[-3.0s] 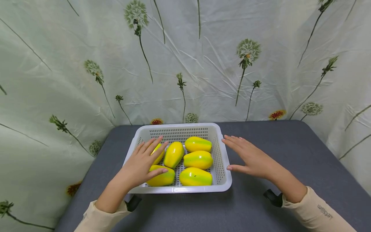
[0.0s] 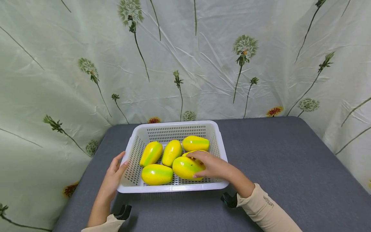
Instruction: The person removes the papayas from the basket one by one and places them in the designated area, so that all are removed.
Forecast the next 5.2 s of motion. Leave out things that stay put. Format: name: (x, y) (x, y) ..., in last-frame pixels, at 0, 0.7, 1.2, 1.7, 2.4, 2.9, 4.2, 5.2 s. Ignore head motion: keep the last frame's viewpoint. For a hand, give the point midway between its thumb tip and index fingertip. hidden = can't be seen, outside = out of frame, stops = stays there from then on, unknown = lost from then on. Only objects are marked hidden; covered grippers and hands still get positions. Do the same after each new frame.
yellow-green papaya: (188, 168) (197, 150) (223, 134) (234, 140) (235, 145) (233, 144) stops
yellow-green papaya: (192, 153) (192, 153) (192, 153) (192, 153) (192, 153) (192, 153) (192, 153) (194, 169)
right hand: (188, 168) (200, 152) (227, 135) (237, 139) (236, 141) (236, 140) (192, 156) (190, 169)

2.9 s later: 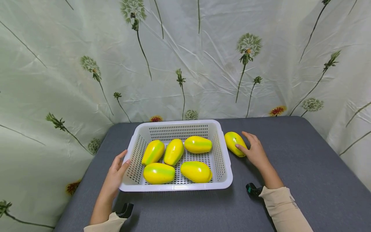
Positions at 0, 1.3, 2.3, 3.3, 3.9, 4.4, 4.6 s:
yellow-green papaya: (197, 171) (197, 171) (197, 169) (194, 151) (206, 143) (231, 135) (242, 134)
right hand: (238, 139) (194, 155) (192, 168) (194, 154) (208, 146) (234, 138) (244, 137)

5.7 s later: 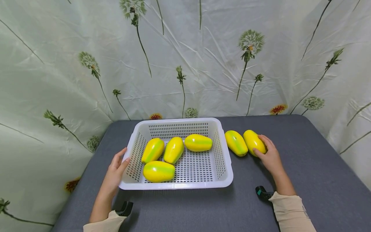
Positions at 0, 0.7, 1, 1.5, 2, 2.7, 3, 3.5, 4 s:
right hand: (256, 142) (255, 139) (254, 136) (247, 127) (216, 119) (188, 125) (190, 127) (190, 135) (191, 142)

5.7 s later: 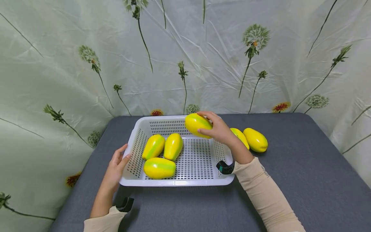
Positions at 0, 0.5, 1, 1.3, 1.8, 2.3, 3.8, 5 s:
yellow-green papaya: (199, 126) (214, 122) (239, 123) (257, 123) (270, 132) (270, 136) stops
right hand: (196, 121) (212, 119) (238, 120) (257, 119) (271, 124) (270, 129) (241, 105) (169, 136)

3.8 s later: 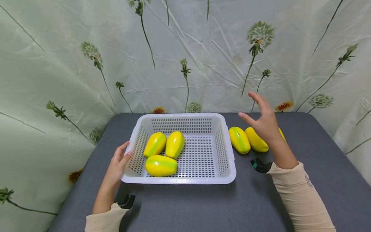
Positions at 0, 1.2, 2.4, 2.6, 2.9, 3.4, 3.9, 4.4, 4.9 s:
yellow-green papaya: (175, 144) (175, 144) (174, 145) (173, 143) (176, 137) (187, 125) (203, 123) (225, 131) (240, 141)
right hand: (244, 104) (170, 134) (174, 143) (174, 141) (177, 136) (188, 124) (206, 123) (230, 133) (245, 143)

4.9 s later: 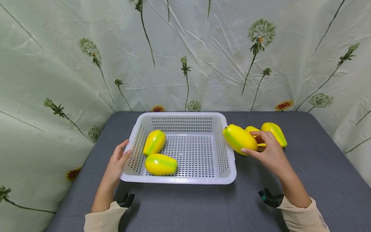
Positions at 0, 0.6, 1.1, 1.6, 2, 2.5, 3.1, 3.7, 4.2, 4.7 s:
yellow-green papaya: (241, 140) (250, 158) (247, 166) (245, 164) (240, 166) stops
right hand: (246, 142) (254, 160) (248, 167) (248, 163) (250, 159) (247, 149) (227, 132) (190, 130) (174, 133) (165, 149)

